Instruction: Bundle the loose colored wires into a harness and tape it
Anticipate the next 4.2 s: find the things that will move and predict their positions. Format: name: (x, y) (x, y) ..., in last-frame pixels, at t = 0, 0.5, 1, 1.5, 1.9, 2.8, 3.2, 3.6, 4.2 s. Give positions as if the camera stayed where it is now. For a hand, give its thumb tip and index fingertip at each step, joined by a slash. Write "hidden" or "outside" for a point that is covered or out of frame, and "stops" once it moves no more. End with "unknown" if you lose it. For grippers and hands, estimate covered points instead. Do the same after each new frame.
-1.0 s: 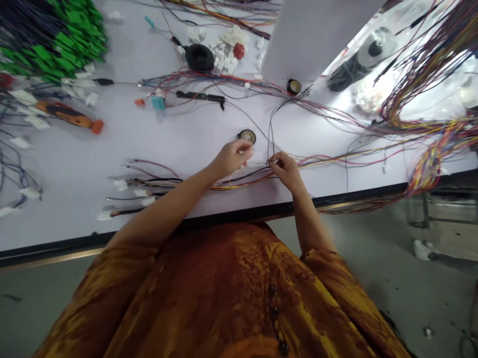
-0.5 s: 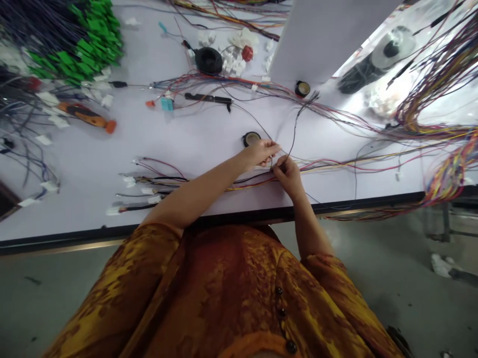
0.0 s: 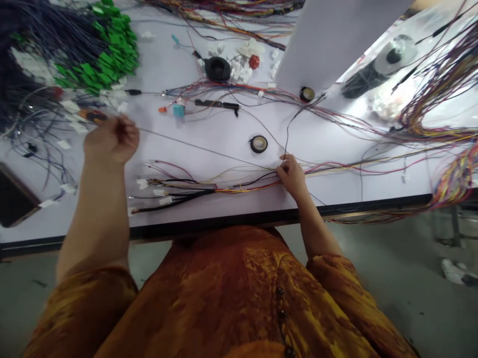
thin black wire: (205, 149) (212, 165) (211, 159) stops
red wire with orange connector: (232, 87) (232, 87) (232, 87) (232, 87) (241, 84) (325, 8) (313, 64) (271, 148) (230, 124)
left hand: (112, 116)/(116, 116) (149, 141)/(144, 139) (197, 153)/(196, 150) (229, 149)/(230, 149) (241, 156)/(242, 157) (243, 111)/(240, 101) (229, 94)/(225, 83) (275, 103)/(274, 116) (114, 7)/(143, 44)
right hand: (279, 168)/(278, 159) (297, 136)/(292, 131) (294, 96)/(293, 96) (284, 88)/(280, 84) (279, 82)/(278, 86) outside/(377, 8) (348, 76)/(338, 82) (275, 173)/(268, 178) (286, 168)/(280, 174)

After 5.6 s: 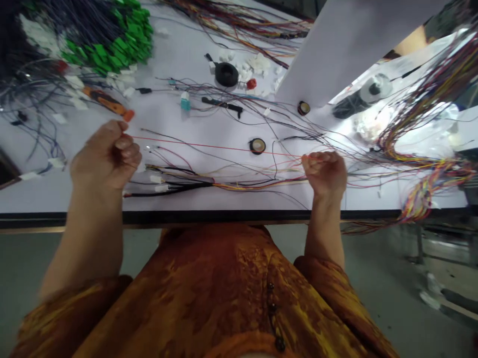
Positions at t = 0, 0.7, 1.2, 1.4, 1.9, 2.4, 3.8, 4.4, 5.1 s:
red wire with orange connector: (220, 147) (246, 175) (246, 189) (261, 167) (257, 169) (260, 177) (137, 191) (134, 192) (138, 191)
multicolored wire harness: (239, 186) (239, 186) (239, 186) (229, 183) (212, 184) (216, 182) (214, 186) (215, 184) (207, 185)
left hand: (128, 127)/(125, 128) (138, 187)/(144, 189) (160, 210)/(168, 206) (189, 209)/(195, 207) (194, 198)/(198, 197) (195, 197)/(199, 197) (125, 184)/(140, 188) (122, 186)/(138, 192) (125, 187)/(137, 191)
right hand: (338, 145)/(331, 162) (348, 142)/(351, 153) unknown

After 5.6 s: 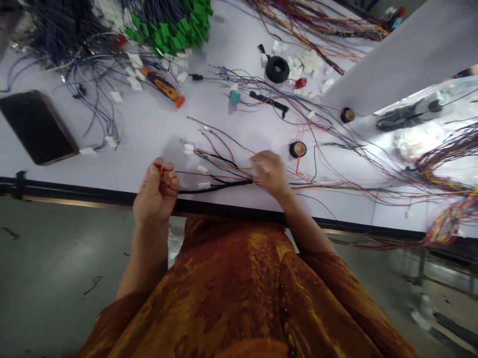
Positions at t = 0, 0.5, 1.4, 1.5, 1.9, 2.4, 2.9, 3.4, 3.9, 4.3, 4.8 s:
black tape roll: (298, 149) (284, 137) (187, 161) (187, 163) (183, 156) (193, 158) (215, 163) (214, 159) (230, 159) (236, 160) (239, 164)
red wire with orange connector: (202, 175) (208, 174) (169, 168) (171, 168) (176, 169) (186, 169) (190, 166) (204, 181) (203, 165) (207, 161) (206, 150)
left hand: (152, 165)/(161, 162) (156, 161)/(167, 161) (157, 164)/(168, 163) (157, 163)/(169, 161) (164, 162)/(174, 162) (163, 158)/(173, 163) (193, 171)/(196, 164) (206, 178)/(209, 178) (198, 163)/(200, 165) (198, 156)/(203, 158) (228, 167)/(225, 168)
right hand: (257, 161)/(253, 162) (283, 138)/(284, 132) (176, 143)/(191, 151) (174, 144)/(191, 154) (183, 169)/(192, 163) (199, 173)/(201, 164) (216, 159)/(213, 150) (219, 158)/(220, 154) (231, 159)/(225, 149) (236, 154)/(236, 152) (232, 164)/(234, 149)

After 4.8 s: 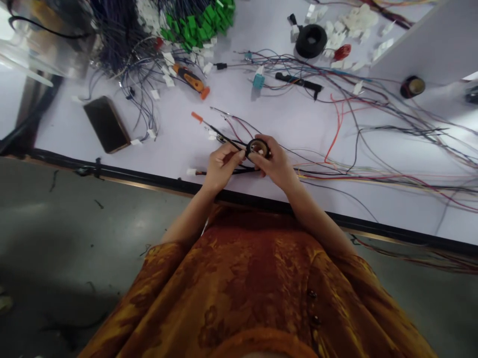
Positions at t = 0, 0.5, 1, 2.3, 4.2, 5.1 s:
black tape roll: (258, 151) (251, 162) (238, 195) (286, 124) (305, 110) (305, 110)
red wire with orange connector: (224, 137) (219, 150) (221, 154) (221, 147) (329, 140) (329, 140)
blue wire with teal connector: (312, 70) (312, 70) (312, 70) (312, 70) (312, 70) outside
left hand: (245, 154)/(243, 156) (240, 161)/(238, 165) (237, 161)/(237, 166) (242, 150)/(237, 154) (239, 160)/(239, 159) (245, 159)/(245, 155)
right hand: (250, 151)/(253, 137) (244, 164)/(243, 164) (236, 187)/(237, 193) (264, 135)/(265, 133) (439, 114)/(429, 117) outside

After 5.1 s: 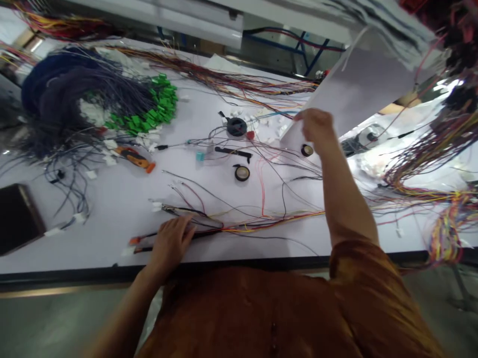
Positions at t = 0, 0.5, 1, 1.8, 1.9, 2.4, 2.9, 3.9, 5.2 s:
blue wire with teal connector: (273, 114) (317, 134) (289, 160) (255, 191) (247, 190) (224, 155) (223, 178) (243, 229) (181, 234)
multicolored wire harness: (243, 228) (243, 228) (243, 228) (243, 228) (243, 228) (243, 228) (243, 228) (243, 228) (220, 240)
left hand: (193, 225)/(194, 219) (256, 172)/(263, 165) (240, 150)/(240, 146) (237, 135)/(244, 139) (205, 123)/(214, 119) (108, 86)/(135, 87) (95, 166)/(114, 164) (124, 274)/(142, 271) (160, 241)/(170, 239)
right hand: (304, 109)/(299, 119) (345, 151)/(343, 159) unknown

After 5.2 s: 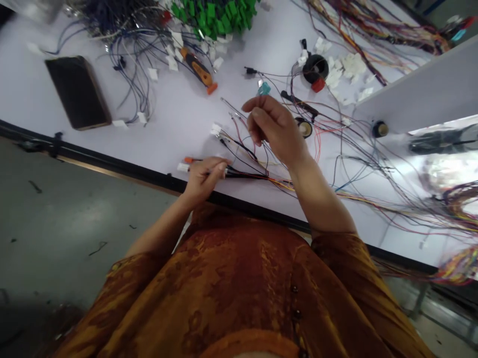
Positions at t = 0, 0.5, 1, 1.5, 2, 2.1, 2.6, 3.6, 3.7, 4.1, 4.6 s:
black tape roll: (303, 128) (303, 128) (303, 128) (303, 128) (303, 128) (303, 128) (303, 128) (303, 128) (303, 128) (300, 129) (227, 140)
blue wire with teal connector: (226, 171) (193, 154) (197, 156) (202, 160) (206, 167) (207, 168) (207, 167) (195, 158) (195, 159) (206, 155) (199, 150)
multicolored wire harness: (282, 184) (290, 184) (289, 185) (285, 185) (295, 188) (296, 188) (291, 187) (282, 182) stops
left hand: (224, 165)/(228, 168) (186, 145)/(196, 151) (189, 148)/(199, 154) (195, 153)/(202, 158) (200, 158)/(207, 165) (202, 160)/(208, 168) (202, 159)/(206, 168) (180, 149)/(192, 152) (184, 148)/(192, 151) (180, 140)/(188, 144) (184, 139)/(192, 142)
right hand: (250, 105)/(246, 114) (207, 152)/(212, 157) (209, 154)/(214, 163) (211, 160)/(215, 169) (213, 170)/(218, 175) (214, 172)/(220, 177) (211, 168)/(219, 175) (201, 162)/(204, 170) (201, 163)/(205, 171) (299, 129)/(299, 133) (227, 129)/(229, 129)

